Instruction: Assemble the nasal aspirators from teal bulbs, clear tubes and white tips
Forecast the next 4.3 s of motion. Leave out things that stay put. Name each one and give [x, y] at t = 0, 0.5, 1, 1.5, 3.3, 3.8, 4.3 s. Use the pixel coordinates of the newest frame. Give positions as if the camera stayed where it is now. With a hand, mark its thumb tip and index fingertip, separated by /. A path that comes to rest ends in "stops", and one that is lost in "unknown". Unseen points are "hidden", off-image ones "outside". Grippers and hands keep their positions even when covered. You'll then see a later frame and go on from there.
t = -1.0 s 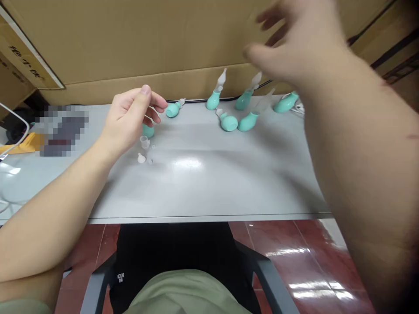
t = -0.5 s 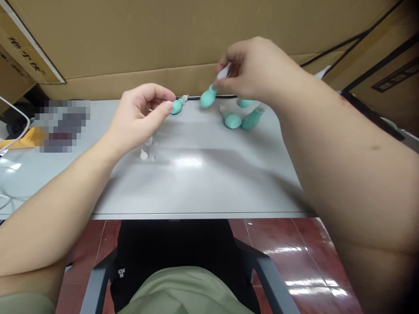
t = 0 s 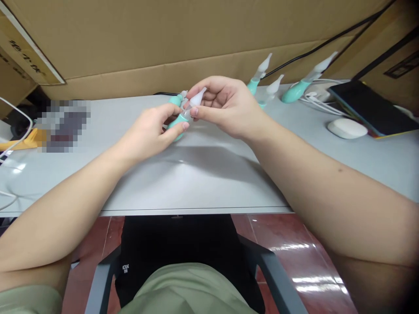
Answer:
teal bulb: [177, 126] [179, 140] [183, 139] [183, 128] [179, 123] hidden hidden
clear tube: [187, 111] [188, 119] [186, 122] hidden [214, 117] [189, 121] [185, 125]
white tip: [198, 98] [190, 108] [191, 106] [202, 102] [210, 95] [199, 108] [193, 115]
left hand: [185, 125]/[187, 123] [186, 124]/[187, 125] [186, 127]/[185, 130] [191, 126]/[186, 126] [178, 127]/[173, 121] [197, 123]/[186, 125] [189, 128]/[184, 127]
right hand: [178, 114]/[189, 100] [177, 103]/[184, 114] [171, 111]/[182, 114] [170, 104]/[192, 114] [194, 95]/[205, 105] [179, 113]/[186, 111] [179, 108]/[187, 112]

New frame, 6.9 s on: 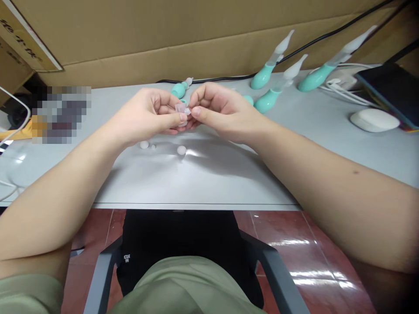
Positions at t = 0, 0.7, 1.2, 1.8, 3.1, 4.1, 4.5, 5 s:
clear tube: [182, 111] [181, 111] [182, 112] [180, 109] [181, 130] stops
white tip: [181, 151] [181, 151] [181, 151] [181, 151] [181, 151] [189, 104] stops
left hand: [199, 121]/[184, 116] [196, 119]/[183, 117] [194, 120]/[186, 122] [193, 116]/[180, 114] [183, 125]/[186, 119] [199, 112]/[185, 101] [214, 111]/[192, 107] [198, 115]/[182, 111]
right hand: [173, 114]/[191, 110] [175, 108]/[190, 115] [176, 113]/[191, 113] [176, 108]/[192, 107] [195, 123]/[195, 119] [172, 112]/[194, 101] [174, 111]/[192, 109] [176, 107]/[186, 109]

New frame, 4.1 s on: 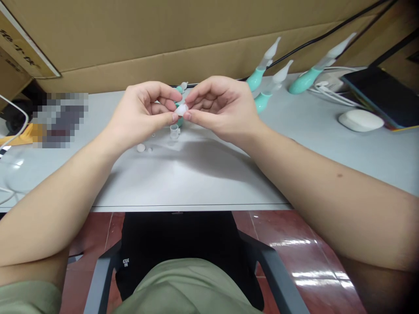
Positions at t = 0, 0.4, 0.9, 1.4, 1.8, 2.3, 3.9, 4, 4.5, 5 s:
white tip: [182, 109] [180, 110] [179, 109] [179, 109] [181, 113] [179, 116] hidden [179, 147] stops
left hand: [193, 116]/[180, 105] [206, 115]/[186, 111] [192, 119]/[177, 114] [195, 117]/[180, 111] [196, 124]/[180, 117] [186, 121]/[182, 123] unknown
right hand: [167, 117]/[188, 105] [168, 115]/[186, 113] [170, 112]/[180, 113] [174, 110]/[180, 113] [165, 120]/[189, 114] [168, 123]/[190, 116] [188, 146]/[184, 150] [190, 145]/[185, 150] [187, 146]/[185, 145] [241, 66]/[225, 66]

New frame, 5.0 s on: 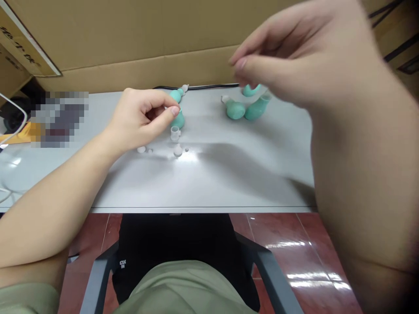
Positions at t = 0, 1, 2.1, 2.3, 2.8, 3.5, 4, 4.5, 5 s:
teal bulb: [236, 110] [232, 112] [229, 94] [217, 107] [200, 106] [199, 120] [196, 110] [200, 110] [212, 109]
clear tube: [228, 101] hidden [242, 68] [244, 76] [230, 90] [220, 114] [232, 110] [223, 133] [230, 122]
white tip: [225, 99] hidden [255, 41] [264, 50] [251, 78] [241, 99] [241, 101] [231, 110] [234, 99]
left hand: [186, 108]/[173, 120] [178, 108]/[173, 115] [219, 119]/[212, 101] [223, 118]/[224, 109] [211, 106]/[206, 115] [228, 126]/[196, 139] [223, 106]/[202, 120] [222, 98]/[197, 77] [205, 97]/[194, 89]
right hand: [242, 71]/[227, 71] [234, 98]/[228, 97] [197, 101]/[232, 82] [197, 98]/[228, 93] [184, 90]/[224, 103] [199, 84]/[220, 115] [223, 63]/[229, 108] [186, 108]/[202, 94] [210, 111]/[214, 103]

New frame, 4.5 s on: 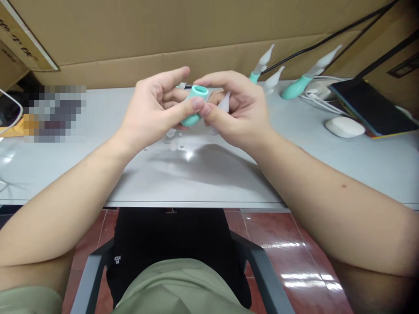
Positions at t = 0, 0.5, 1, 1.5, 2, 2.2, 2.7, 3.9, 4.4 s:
teal bulb: [194, 105] [208, 107] [209, 113] stops
clear tube: [215, 127] [223, 118] [229, 111] [200, 110] [193, 113] stops
white tip: [224, 105] [229, 97] [245, 84] [223, 96] [201, 108] [204, 106] [208, 103] [218, 135] [215, 148]
left hand: [216, 93]/[193, 74] [198, 91]/[189, 85] [214, 88]/[192, 94] [210, 115]/[204, 115] [205, 119]/[195, 125] [208, 119]/[198, 127] [208, 120]/[200, 121] [201, 127]/[195, 112] [205, 127]/[191, 117]
right hand: [180, 103]/[197, 90] [206, 109]/[210, 100] [210, 68]/[223, 81] [192, 81]/[196, 92] [188, 83]/[194, 107] [192, 72]/[197, 110] [186, 73]/[201, 104] [209, 150]/[213, 138] [217, 151]/[220, 149]

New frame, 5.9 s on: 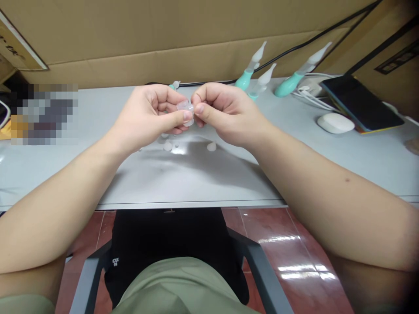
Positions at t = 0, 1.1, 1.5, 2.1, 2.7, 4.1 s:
left hand: [212, 116]/[186, 110] [205, 114]/[185, 107] [204, 115]/[187, 108] [198, 125]/[188, 115] [197, 126]/[191, 115] [196, 129]/[187, 117]
right hand: [177, 101]/[195, 112] [172, 106]/[196, 112] [187, 101]/[198, 113] [182, 115]/[199, 120] [185, 111]/[201, 118] [206, 112]/[224, 106]

